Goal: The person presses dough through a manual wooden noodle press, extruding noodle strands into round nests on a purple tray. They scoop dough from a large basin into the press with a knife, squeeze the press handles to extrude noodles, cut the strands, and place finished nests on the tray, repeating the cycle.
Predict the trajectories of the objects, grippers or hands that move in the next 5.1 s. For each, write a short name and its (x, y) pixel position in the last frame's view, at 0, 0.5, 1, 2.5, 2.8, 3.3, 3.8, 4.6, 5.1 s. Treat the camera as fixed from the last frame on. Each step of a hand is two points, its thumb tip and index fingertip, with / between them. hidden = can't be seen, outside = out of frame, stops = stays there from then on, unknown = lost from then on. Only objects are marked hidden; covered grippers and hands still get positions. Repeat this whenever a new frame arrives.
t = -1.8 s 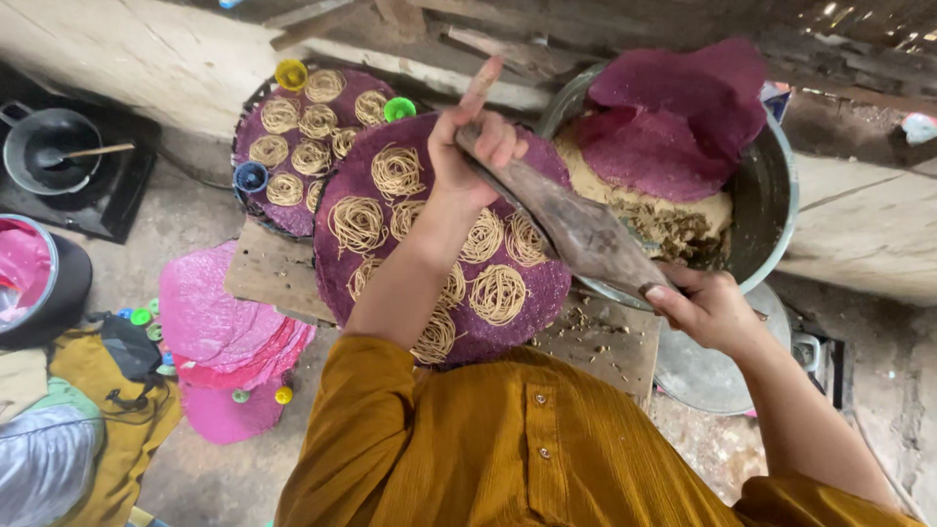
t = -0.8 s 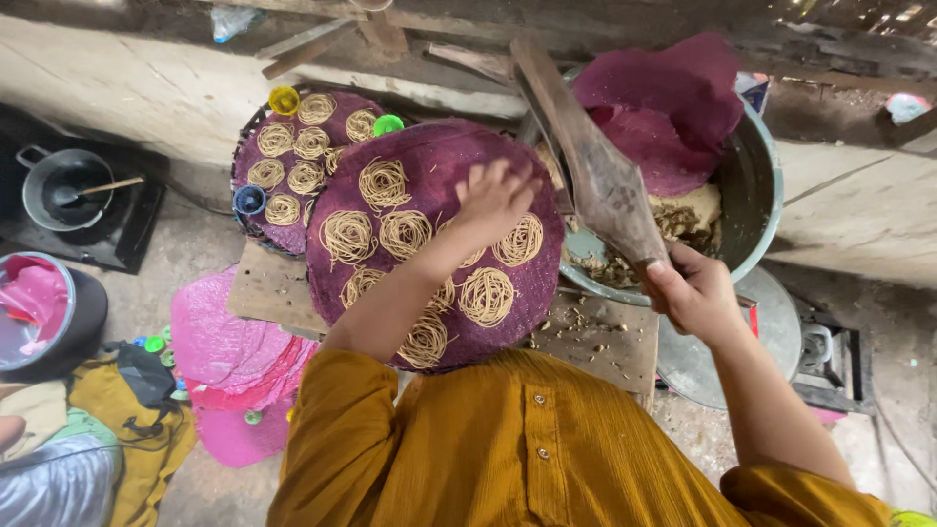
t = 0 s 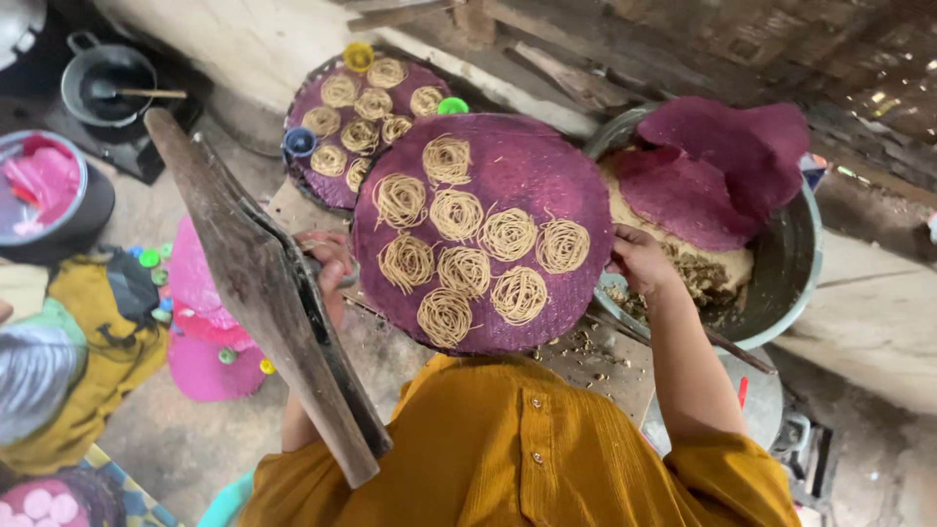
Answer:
wooden press half with plunger: (246, 278) (299, 279) (306, 279) (762, 312) (844, 353) (799, 316) (616, 292) (601, 293) (596, 294)
dark press half with barrel: (305, 285) (349, 292) (354, 288) (667, 288) (647, 250) (633, 270) (520, 223) (509, 232) (501, 232)
large round purple tray with noodle nests: (482, 234) (517, 222) (507, 228) (484, 237) stops
left hand: (342, 263)/(327, 245) (372, 263)/(369, 260) (384, 271)/(378, 263) (630, 293)/(630, 279) (631, 262)/(637, 244) (661, 281)/(695, 254) (560, 268)/(566, 244) (551, 272)/(555, 248) (543, 276)/(548, 250)
right hand: (597, 230)/(587, 227) (608, 302)/(601, 287) (610, 305)/(597, 286) (737, 298)/(786, 245) (905, 324)/outside (873, 367)/(907, 357) (705, 344)/(733, 324) (646, 328)/(671, 318) (648, 337)/(672, 317)

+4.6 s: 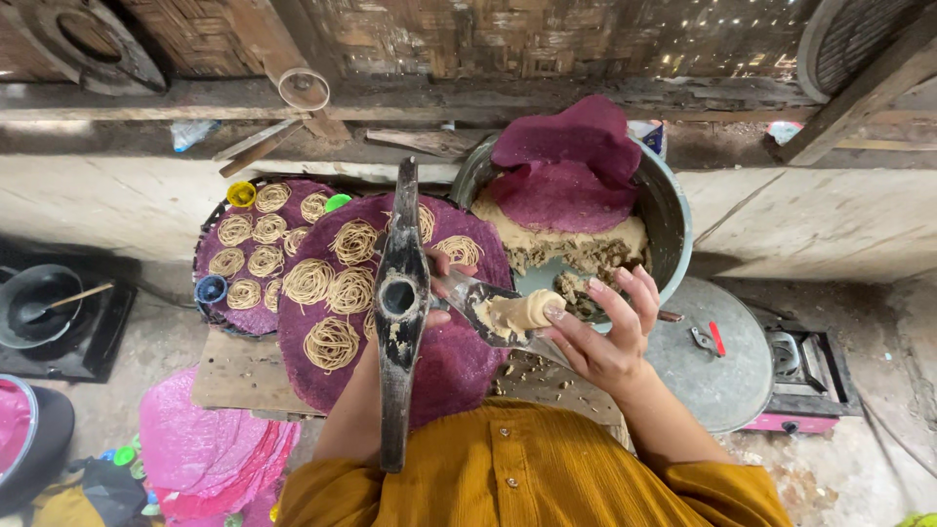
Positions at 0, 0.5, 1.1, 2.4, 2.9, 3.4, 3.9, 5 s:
wooden press half with plunger: (502, 315) (498, 317) (496, 323) (492, 315) (481, 315) (495, 315) (493, 322) (537, 289)
dark press half with barrel: (398, 297) (391, 300) (390, 304) (394, 307) (371, 311) (392, 311) (394, 319) (555, 268)
long knife with brown handle: (656, 313) (656, 313) (656, 313) (592, 314) (556, 305) (633, 289) (607, 309) (679, 198)
scooped lump of beige dough: hidden hidden hidden hidden hidden (552, 305) (524, 313) (579, 235)
left hand: (452, 315)/(444, 294) (447, 322)/(438, 298) (446, 324)/(438, 300) (412, 320)/(424, 275) (421, 334)/(420, 296) (442, 340)/(439, 299) (443, 345)/(440, 304) (551, 265)/(544, 252)
right hand: (543, 331)/(556, 313) (548, 338)/(557, 312) (542, 341)/(550, 325) (586, 316)/(587, 319) (555, 309)/(553, 307) (607, 298)/(610, 301) (588, 317)/(577, 316) (686, 218)/(659, 199)

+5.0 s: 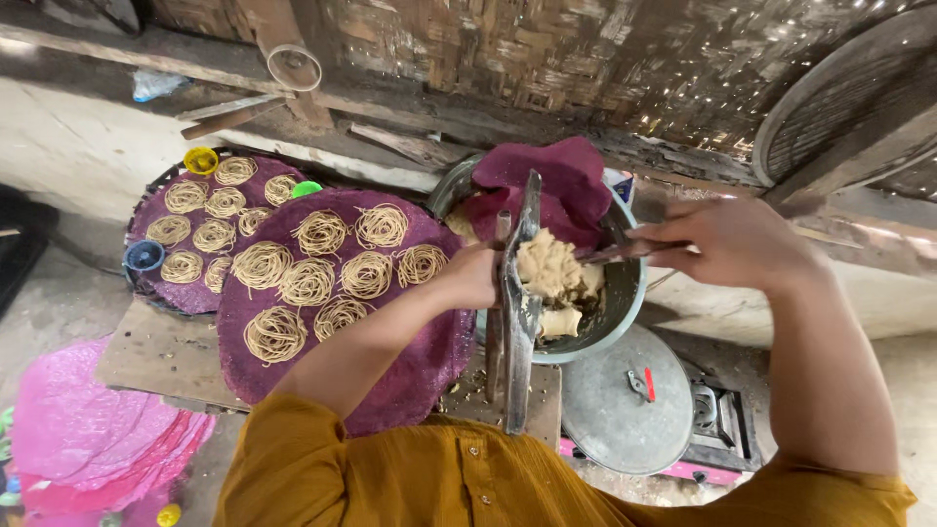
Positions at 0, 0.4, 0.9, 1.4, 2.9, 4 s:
dark press half with barrel: (518, 293) (513, 292) (519, 292) (516, 277) (490, 266) (506, 276)
long knife with brown handle: (644, 246) (663, 226) (675, 236) (715, 219) (657, 266) (674, 237)
scooped lump of beige dough: (548, 265) (530, 259) (530, 253) (525, 238) (504, 231) (515, 245)
left hand: (515, 289)/(509, 275) (505, 284)/(503, 276) (507, 283)/(504, 277) (501, 277)/(496, 263) (494, 252)/(487, 235) (499, 266)/(493, 258)
right hand: (648, 266)/(626, 244) (638, 250)/(619, 230) (631, 262)/(625, 244) (672, 228)/(671, 216) (629, 268)/(644, 253) (620, 252)/(629, 238)

